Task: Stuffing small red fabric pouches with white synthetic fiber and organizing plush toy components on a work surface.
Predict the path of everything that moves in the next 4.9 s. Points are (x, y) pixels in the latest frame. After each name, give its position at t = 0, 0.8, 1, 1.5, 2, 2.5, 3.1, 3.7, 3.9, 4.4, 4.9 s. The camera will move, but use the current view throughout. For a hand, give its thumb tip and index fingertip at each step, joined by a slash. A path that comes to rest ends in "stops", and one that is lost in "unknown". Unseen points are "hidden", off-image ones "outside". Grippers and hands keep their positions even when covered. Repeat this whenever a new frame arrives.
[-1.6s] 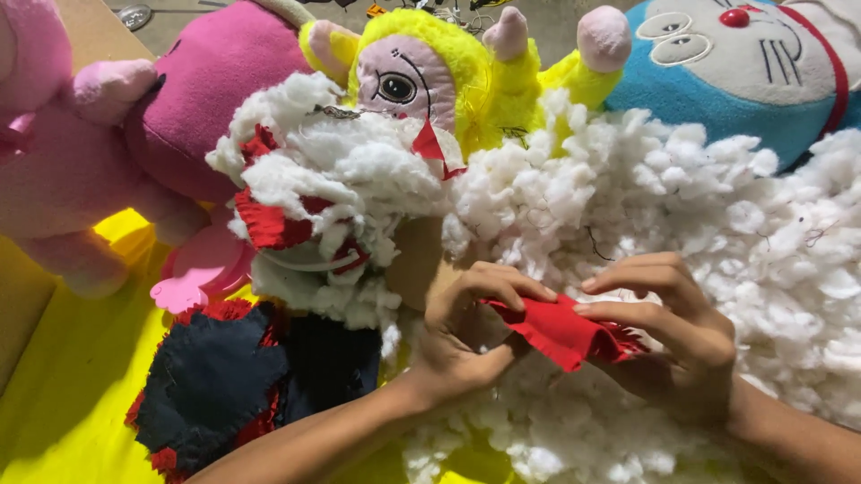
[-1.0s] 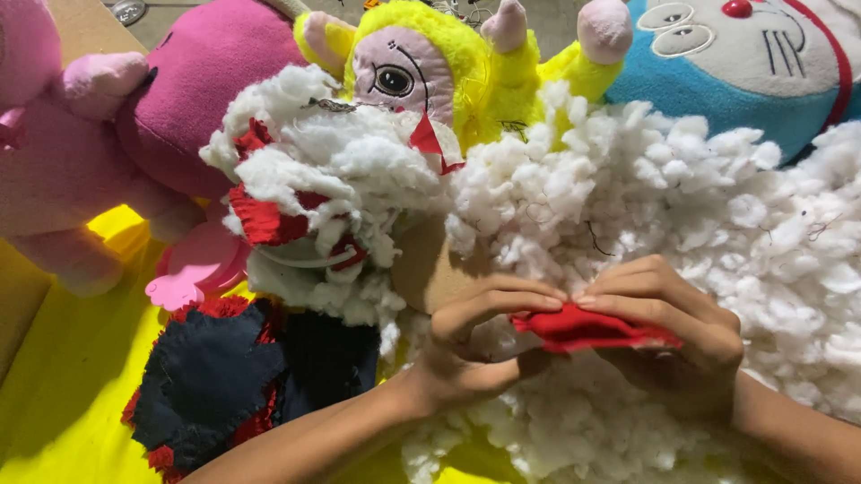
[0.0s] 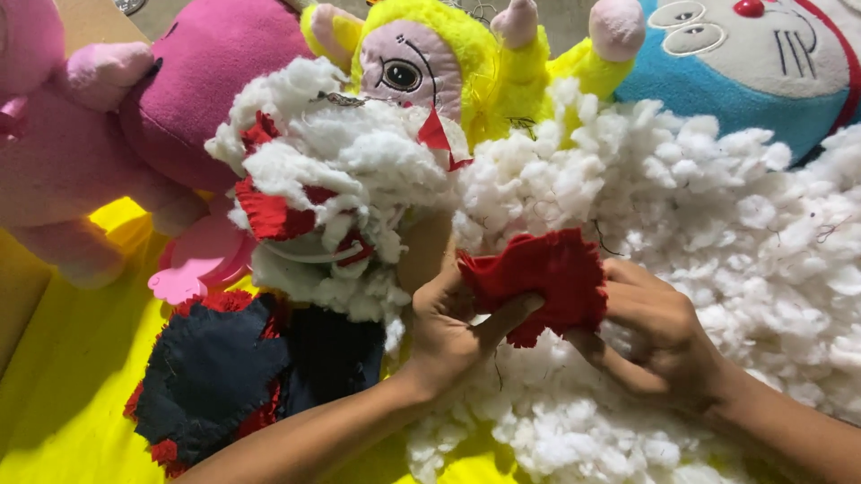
small red fabric pouch: (541, 282) (468, 250) (480, 243) (561, 340) (556, 314) (549, 291) (555, 293) (571, 319) (565, 310) (569, 318) (574, 328)
small tuft of white fiber: hidden hidden (561, 287) (573, 286) (657, 265) (627, 273) (608, 308) hidden hidden hidden hidden
left hand: (530, 309)/(519, 272) (464, 288)/(446, 239) (492, 278)/(457, 228) (530, 356)/(554, 306) (528, 337)/(536, 299) (521, 298)/(538, 271) (524, 302)/(546, 273) (549, 325)/(570, 304) (546, 325)/(565, 294) (550, 330)/(575, 302) (540, 339)/(562, 292)
right hand: (576, 346)/(556, 317) (554, 324)/(557, 317) (586, 296)/(589, 293) (600, 311)/(606, 292) (669, 276)/(658, 278) (647, 294)/(645, 269) (604, 333)/(616, 327) (599, 340)/(612, 319) (594, 336)/(597, 325) (591, 340)/(590, 332) (639, 379)/(614, 336)

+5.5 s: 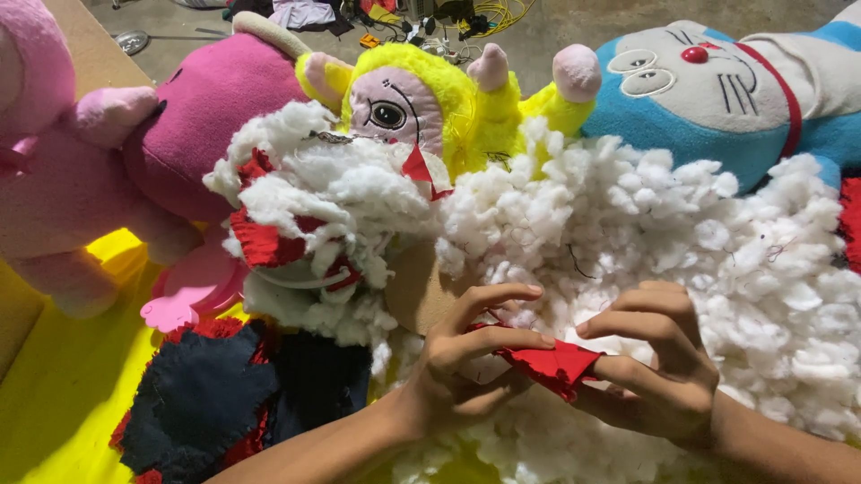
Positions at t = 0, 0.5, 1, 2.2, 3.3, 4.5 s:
small red fabric pouch: (554, 366) (548, 355) (549, 352) (446, 297) (510, 312) (545, 324)
left hand: (533, 376)/(547, 343) (529, 374)/(542, 339) (534, 369)/(545, 337) (411, 295)/(468, 268) (519, 336)/(500, 285) (528, 351)/(533, 295)
right hand: (558, 372)/(590, 368) (552, 367)/(575, 359) (557, 365)/(570, 349) (545, 345)/(539, 316) (588, 337)/(597, 313) (571, 352)/(572, 345)

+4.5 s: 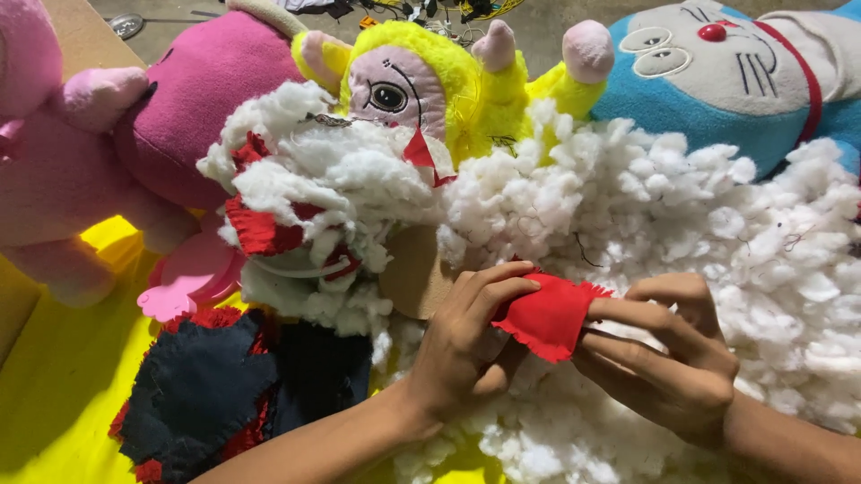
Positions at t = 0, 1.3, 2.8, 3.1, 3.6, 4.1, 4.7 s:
small red fabric pouch: (549, 315) (545, 318) (553, 307) (543, 309) (557, 347) (556, 341) (582, 280)
left hand: (530, 343)/(536, 285) (542, 352)/(554, 296) (537, 348)/(543, 299) (514, 329)/(521, 318) (539, 363)/(546, 325) (521, 347)/(532, 328) (530, 340)/(515, 267)
right hand: (575, 343)/(577, 337) (565, 354)/(582, 332) (572, 337)/(570, 316) (554, 352)/(548, 311) (562, 371)/(573, 310) (565, 356)/(578, 333) (592, 311)/(593, 270)

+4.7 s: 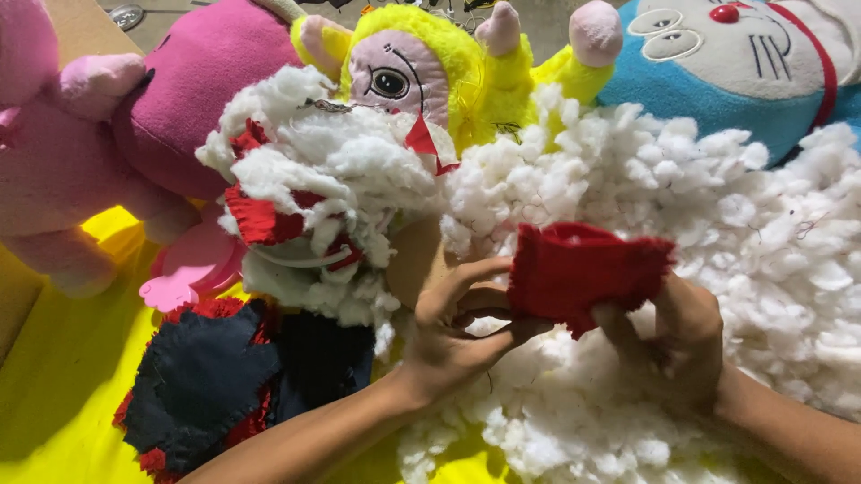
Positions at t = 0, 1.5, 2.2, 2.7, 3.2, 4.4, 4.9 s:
small red fabric pouch: (587, 274) (552, 349) (526, 303) (551, 300) (566, 269) outside outside
left hand: (533, 336)/(518, 261) (533, 326)/(537, 311) (481, 272)/(465, 228) (525, 339)/(508, 275) (540, 343)/(519, 251) (763, 314)/(839, 228) (739, 307)/(735, 304)
right hand: (597, 306)/(598, 265) (585, 327)/(585, 310) (615, 314)/(595, 281) (573, 314)/(585, 282) (582, 311)/(570, 281) outside outside

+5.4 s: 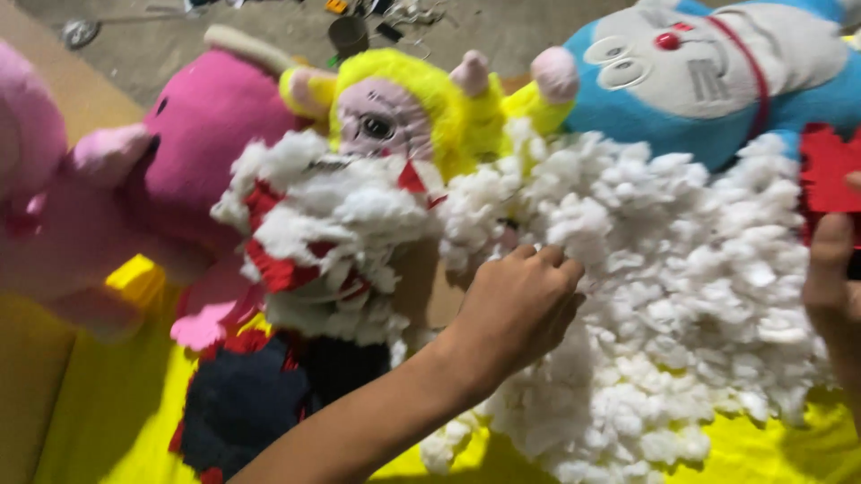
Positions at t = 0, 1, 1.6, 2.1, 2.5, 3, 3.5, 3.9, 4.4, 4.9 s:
small dark navy fabric pouch: (246, 410) (246, 410) (212, 440) (399, 264) (469, 272) (477, 280) (574, 162) (592, 152) (639, 231) (607, 216)
left hand: (571, 296)/(560, 290) (278, 312)/(278, 297) (217, 276)/(210, 261) (336, 266)/(332, 248) (457, 268)/(431, 163) (545, 247)/(506, 138) (531, 173)/(539, 31) (552, 177)/(577, 51) (582, 162)/(619, 119) (554, 167)/(588, 131)

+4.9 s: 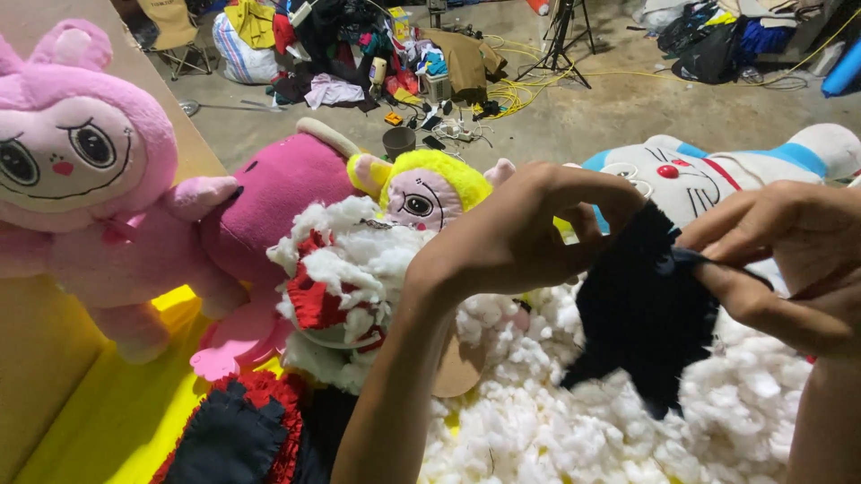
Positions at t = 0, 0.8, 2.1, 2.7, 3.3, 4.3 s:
small dark navy fabric pouch: (646, 307) (616, 252) (549, 297) (507, 378) (505, 376) (510, 396)
left hand: (607, 260)/(639, 237) (602, 312)/(604, 267) (564, 308)/(576, 250) (503, 380)/(511, 330) (501, 381)/(502, 335) (517, 416)/(517, 353)
right hand: (711, 282)/(722, 264) (668, 259)/(668, 251) (632, 335)/(615, 289) (543, 370)/(534, 357) (538, 418)/(544, 412) (537, 421)/(540, 412)

